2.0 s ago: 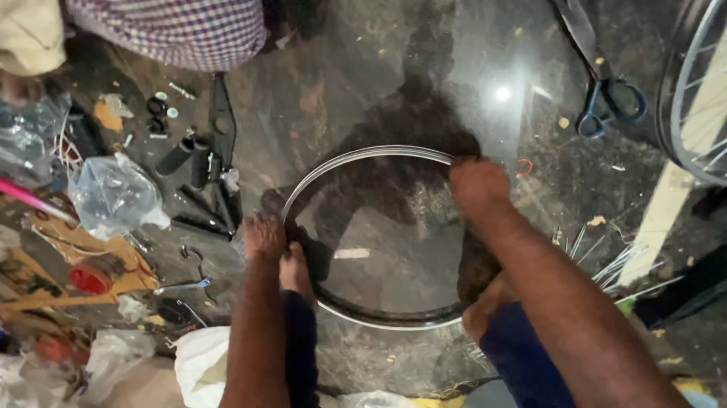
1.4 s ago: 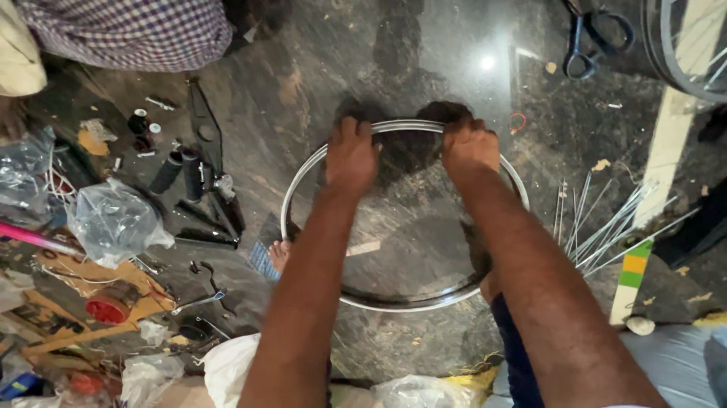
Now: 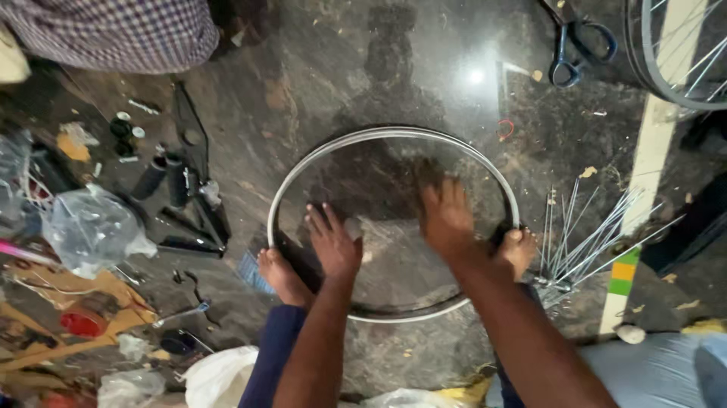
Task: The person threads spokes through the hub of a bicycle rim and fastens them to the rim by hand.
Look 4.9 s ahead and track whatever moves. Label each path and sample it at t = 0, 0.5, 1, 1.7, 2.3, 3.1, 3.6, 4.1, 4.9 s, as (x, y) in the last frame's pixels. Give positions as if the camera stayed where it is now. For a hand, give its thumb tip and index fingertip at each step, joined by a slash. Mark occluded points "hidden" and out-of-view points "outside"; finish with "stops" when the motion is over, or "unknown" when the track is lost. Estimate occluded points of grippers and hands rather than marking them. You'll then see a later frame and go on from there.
bare silver bicycle rim: (393, 224) (393, 224) (393, 224) (396, 201) (450, 304) (425, 293) (440, 298) (442, 303) (411, 311)
left hand: (360, 235)/(331, 205) (355, 235)/(316, 200) (342, 224)/(327, 197) (374, 244)/(349, 206) outside outside outside outside outside
right hand: (420, 208)/(424, 182) (425, 220)/(405, 192) (430, 247)/(426, 208) (498, 289)/(510, 294) outside outside/(384, 392) outside/(384, 392) outside/(395, 403) outside

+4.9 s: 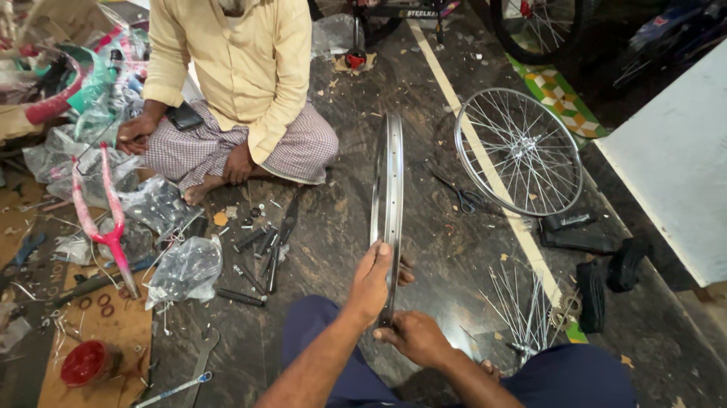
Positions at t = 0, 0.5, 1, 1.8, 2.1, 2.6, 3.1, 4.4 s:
bare silver bicycle rim: (387, 219) (397, 221) (387, 241) (383, 323) (397, 312) (388, 325) (378, 301) (394, 283)
left hand: (383, 246)/(403, 249) (410, 251)/(390, 250) (329, 213)/(329, 218) (322, 257)/(320, 257) (329, 265)/(326, 265) (316, 262)/(314, 267) (292, 287)/(285, 284) (378, 255)/(370, 246)
right hand: (376, 336)/(383, 327) (399, 328)/(403, 302) (483, 269)/(509, 254) (485, 343)/(494, 332) (593, 291)/(614, 282) (553, 291)/(557, 280) (432, 249)/(431, 249) (404, 255)/(402, 243)

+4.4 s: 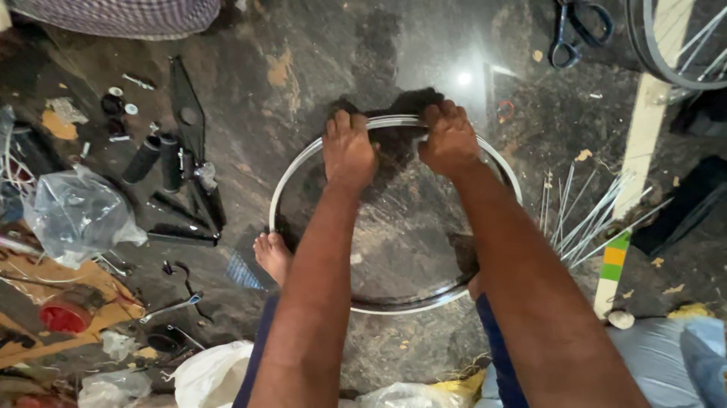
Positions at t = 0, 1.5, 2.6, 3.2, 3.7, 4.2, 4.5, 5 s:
bare silver bicycle rim: (396, 213) (382, 208) (410, 202) outside (500, 364) (499, 330) (508, 365) (505, 363)
left hand: (376, 143)/(362, 120) (355, 219)/(318, 177) (368, 200)/(343, 151) outside outside outside outside outside
right hand: (424, 140)/(426, 113) (443, 235)/(431, 200) (521, 269)/(533, 275) outside/(547, 372) (414, 364)/(417, 341) (400, 335)/(407, 313) (414, 363)/(428, 333) (418, 373)/(431, 345)

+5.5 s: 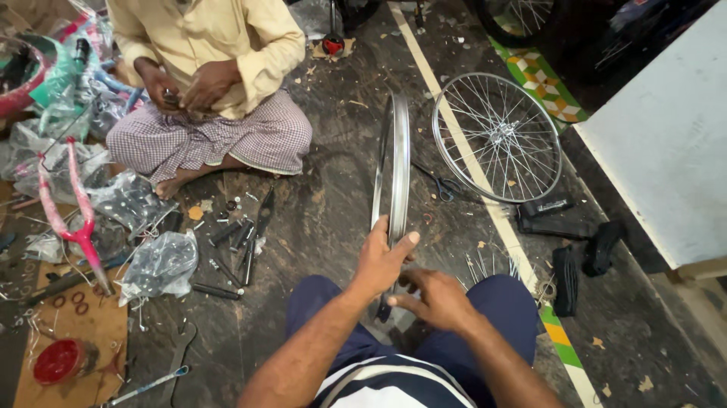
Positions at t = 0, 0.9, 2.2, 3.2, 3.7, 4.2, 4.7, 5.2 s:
bare silver bicycle rim: (392, 206) (394, 249) (387, 279) (380, 282) (375, 282) (394, 304) stops
wheel hub with loose spokes: (494, 267) (494, 267) (585, 406) (576, 388) (613, 342) (520, 301) (425, 293) (419, 307)
left hand: (415, 236)/(405, 229) (420, 355)/(408, 347) unknown
right hand: (393, 304)/(400, 288) outside outside outside (646, 360)/(648, 350) (586, 292)/(598, 298) (502, 340)/(523, 314) (430, 359)/(442, 343)

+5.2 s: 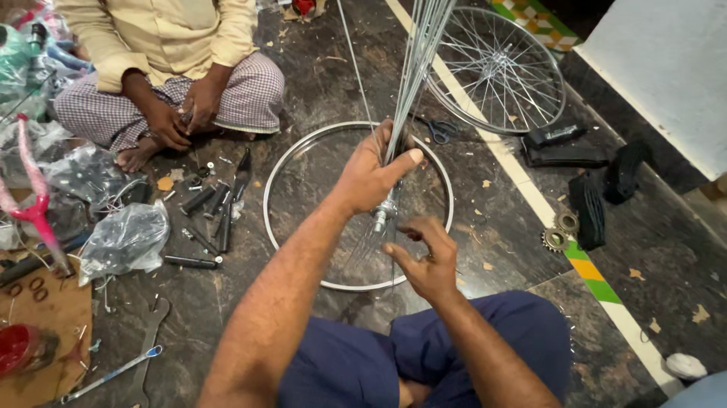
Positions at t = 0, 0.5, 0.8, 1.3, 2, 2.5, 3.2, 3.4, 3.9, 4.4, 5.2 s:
wheel hub with loose spokes: (385, 211) (374, 222) (373, 228) (362, 208) (346, 235) (350, 228) (354, 231) (360, 235) (352, 239) (360, 237) (346, 235)
left hand: (418, 155)/(408, 150) (410, 176)/(396, 164) (414, 180)/(401, 171) (367, 150)/(361, 157) (346, 198)/(348, 208) (364, 281)/(345, 268) (365, 275)/(360, 259) (366, 282)/(364, 278) (366, 279)/(363, 277) (365, 283)/(360, 279) (355, 284)/(345, 272)
right hand: (388, 246)/(401, 229) (427, 207)/(432, 191) (410, 183)/(446, 143) (362, 304)/(362, 295) (362, 311)/(371, 303) (358, 311)/(360, 307) (365, 253)/(368, 261) (366, 259)/(362, 260) (364, 259)/(359, 258) (372, 255)/(377, 248) (360, 240)/(362, 236)

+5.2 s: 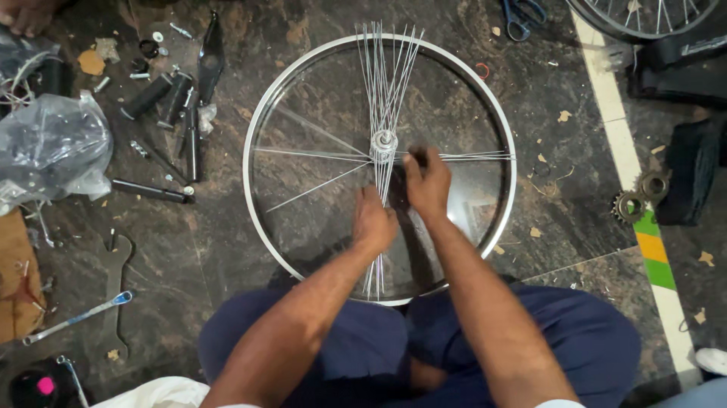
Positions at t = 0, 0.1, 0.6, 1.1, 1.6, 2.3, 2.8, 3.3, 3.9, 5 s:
left hand: (387, 209)/(377, 192) (388, 212)/(377, 196) (397, 198)/(390, 202) (398, 194)/(390, 196) (391, 199)/(383, 187) (387, 203)/(367, 180) (376, 185)/(377, 184) (376, 185)/(369, 187) (378, 179)/(370, 180) (400, 196)/(395, 183)
right hand: (406, 158)/(409, 152) (399, 147)/(406, 132) (373, 153)/(376, 136) (391, 173)/(396, 164) (395, 175)/(397, 159) (396, 178)/(404, 161) (386, 183)/(389, 188) (386, 187)/(391, 187) (399, 210)/(389, 205) (408, 212)/(401, 214)

